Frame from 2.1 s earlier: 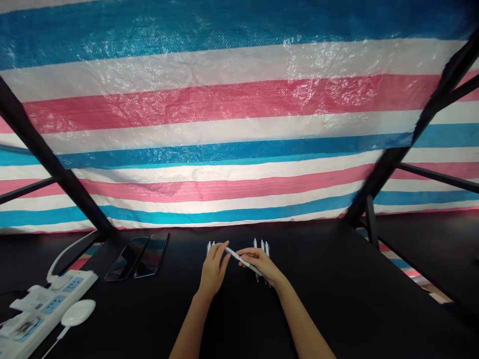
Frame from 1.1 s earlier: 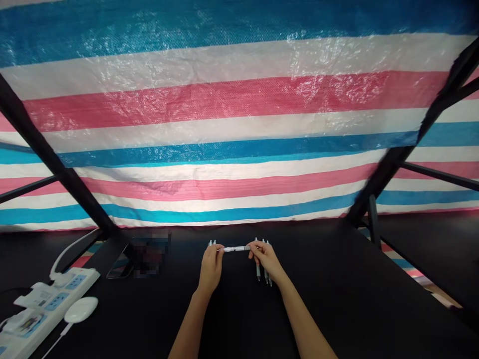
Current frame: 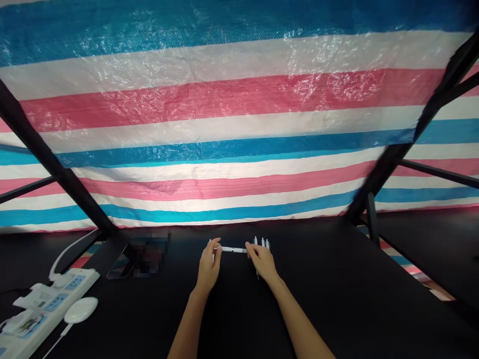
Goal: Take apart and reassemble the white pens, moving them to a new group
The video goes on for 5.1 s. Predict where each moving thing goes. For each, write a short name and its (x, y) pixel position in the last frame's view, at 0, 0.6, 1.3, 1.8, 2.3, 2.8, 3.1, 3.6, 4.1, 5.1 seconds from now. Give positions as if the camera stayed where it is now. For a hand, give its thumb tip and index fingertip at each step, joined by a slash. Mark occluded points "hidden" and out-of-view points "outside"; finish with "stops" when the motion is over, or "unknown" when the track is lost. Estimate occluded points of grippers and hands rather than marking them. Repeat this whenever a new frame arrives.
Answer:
left hand: (219, 248)/(220, 239) (216, 246)/(216, 244) (216, 244)/(218, 250) (214, 243)/(217, 247) (215, 243)/(218, 244) (215, 243)/(217, 245) (216, 244)/(219, 248) (209, 241)/(212, 250) (210, 242)/(214, 248) (215, 243)/(218, 248)
right hand: (247, 242)/(249, 258) (245, 247)/(250, 263) (243, 249)/(245, 249) (249, 247)/(248, 236) (252, 245)/(249, 239) (250, 246)/(247, 236) (249, 245)/(245, 243) (260, 240)/(255, 240) (264, 239)/(258, 240) (250, 246)/(246, 243)

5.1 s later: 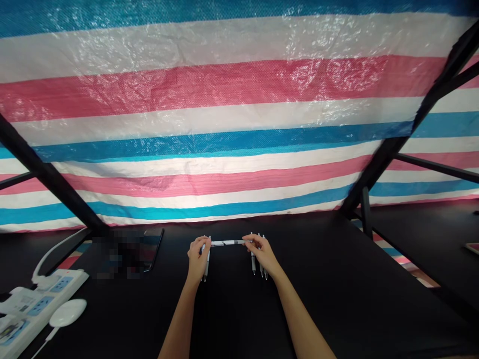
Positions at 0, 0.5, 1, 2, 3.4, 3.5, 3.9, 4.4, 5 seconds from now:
white pen with gray grip: (230, 242) (231, 244) (229, 243) (229, 242) (223, 246) (218, 247) (221, 249) (215, 260) (215, 259)
left hand: (210, 240)/(213, 245) (210, 240)/(213, 245) (209, 240)/(211, 243) (209, 240)/(212, 244) (205, 237)/(208, 239) (210, 238)/(208, 233) (219, 232)/(210, 220) (217, 235)/(215, 227) (219, 236)/(218, 226)
right hand: (246, 242)/(242, 239) (246, 239)/(242, 234) (247, 238)/(245, 250) (244, 241)/(241, 245) (237, 245)/(241, 262) (233, 249)/(237, 266) (249, 235)/(248, 249) (258, 230)/(254, 244) (260, 231)/(254, 243)

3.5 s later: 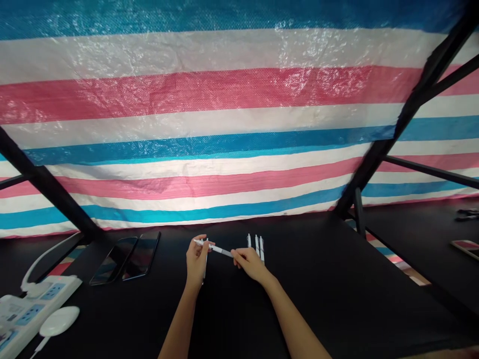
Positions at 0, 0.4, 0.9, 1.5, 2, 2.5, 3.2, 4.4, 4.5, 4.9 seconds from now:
white pen with gray grip: (216, 248) (225, 251) (212, 261) (208, 258) (208, 259) (204, 259) (206, 261) (209, 255) stops
left hand: (208, 239)/(206, 235) (217, 234)/(208, 222) (215, 237)/(213, 228) (217, 237)/(215, 227) (217, 238)/(214, 229) (212, 236)/(202, 239) (212, 243)/(210, 240) (210, 242)/(211, 244) (210, 242)/(211, 242) (225, 247)/(228, 237)
right hand: (231, 250)/(235, 267) (247, 236)/(246, 251) (256, 231)/(252, 245) (257, 232)/(252, 245) (257, 232)/(252, 245) (257, 232)/(252, 245) (256, 232)/(251, 246) (249, 247)/(245, 244) (248, 245)/(245, 240) (240, 248)/(235, 245)

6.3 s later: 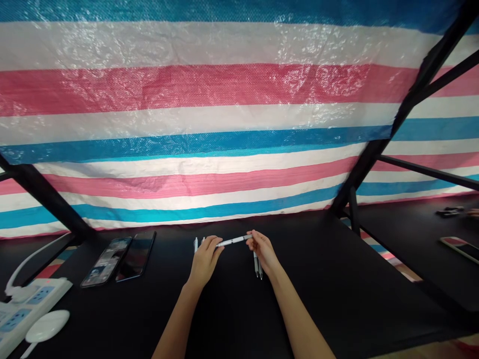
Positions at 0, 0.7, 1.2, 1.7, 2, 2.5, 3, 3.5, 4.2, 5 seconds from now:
left hand: (221, 246)/(224, 241) (219, 241)/(215, 256) (225, 248)/(226, 242) (225, 248)/(227, 245) (224, 247)/(224, 257) (218, 238)/(220, 249) (218, 240)/(221, 239) (217, 239)/(219, 237) (214, 237)/(213, 255) (210, 235)/(211, 249)
right hand: (253, 229)/(247, 233) (247, 234)/(242, 238) (259, 226)/(248, 234) (253, 232)/(260, 246) (253, 232)/(259, 245) (246, 233)/(245, 240) (245, 235)/(243, 233) (240, 242)/(240, 231) (239, 243)/(236, 242) (245, 236)/(242, 238)

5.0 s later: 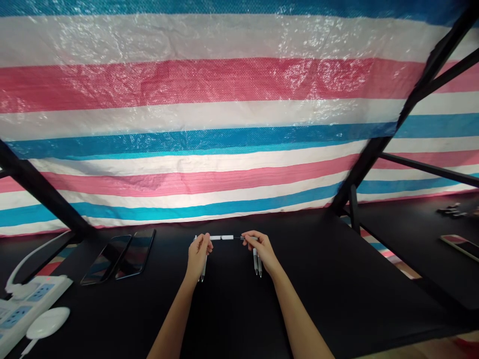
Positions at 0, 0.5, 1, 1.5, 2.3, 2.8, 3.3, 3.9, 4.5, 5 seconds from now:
right hand: (245, 234)/(241, 236) (252, 234)/(248, 236) (257, 232)/(253, 234) (258, 233)/(254, 235) (248, 235)/(245, 234) (242, 242)/(243, 240) (240, 240)/(241, 238) (241, 238)/(241, 237) (240, 240)/(240, 237) (242, 234)/(242, 247)

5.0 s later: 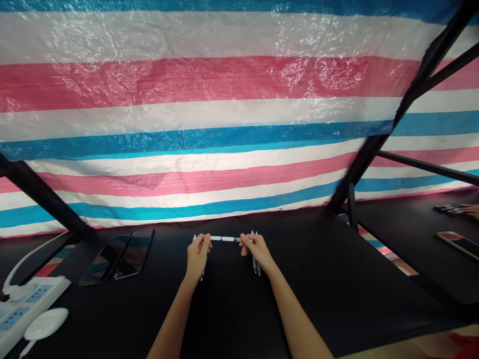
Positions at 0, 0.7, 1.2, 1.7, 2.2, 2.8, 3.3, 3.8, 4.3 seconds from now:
white pen with gray grip: (228, 238) (227, 238) (227, 236) (228, 238) (228, 236) (231, 238) (228, 239) (216, 244) (216, 258)
left hand: (210, 235)/(210, 247) (208, 234)/(209, 247) (209, 235)/(209, 247) (210, 235)/(210, 247) (210, 234)/(210, 245) (214, 237)/(213, 237) (210, 235)/(211, 235) (209, 232)/(198, 222) (214, 234)/(213, 227)
right hand: (240, 233)/(240, 246) (243, 231)/(246, 251) (239, 238)/(240, 233) (244, 231)/(245, 250) (239, 237)/(240, 233) (244, 230)/(248, 249) (241, 233)/(245, 252) (225, 249)/(232, 266) (263, 222)/(255, 236)

